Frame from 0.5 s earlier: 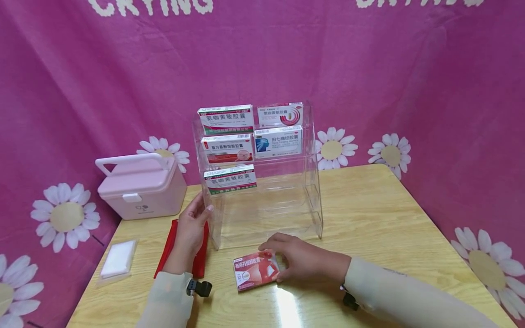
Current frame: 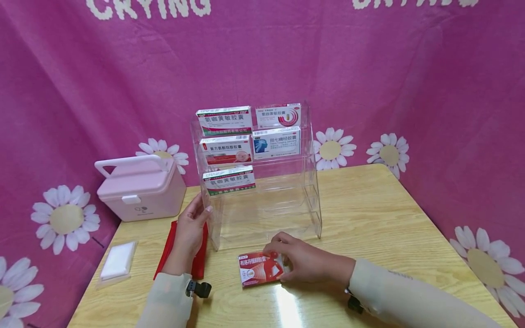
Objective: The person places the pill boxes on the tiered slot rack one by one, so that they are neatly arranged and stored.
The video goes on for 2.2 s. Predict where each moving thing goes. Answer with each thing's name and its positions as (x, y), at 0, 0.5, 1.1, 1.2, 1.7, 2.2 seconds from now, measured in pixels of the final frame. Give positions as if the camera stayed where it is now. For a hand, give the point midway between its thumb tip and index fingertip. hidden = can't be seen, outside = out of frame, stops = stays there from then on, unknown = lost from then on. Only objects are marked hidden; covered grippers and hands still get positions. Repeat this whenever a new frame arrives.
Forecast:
red and white pill box: (261, 269) (264, 266) (277, 219) (279, 207) (280, 166) (277, 167)
right hand: (272, 260) (278, 255) (294, 213) (297, 202) (299, 161) (293, 159)

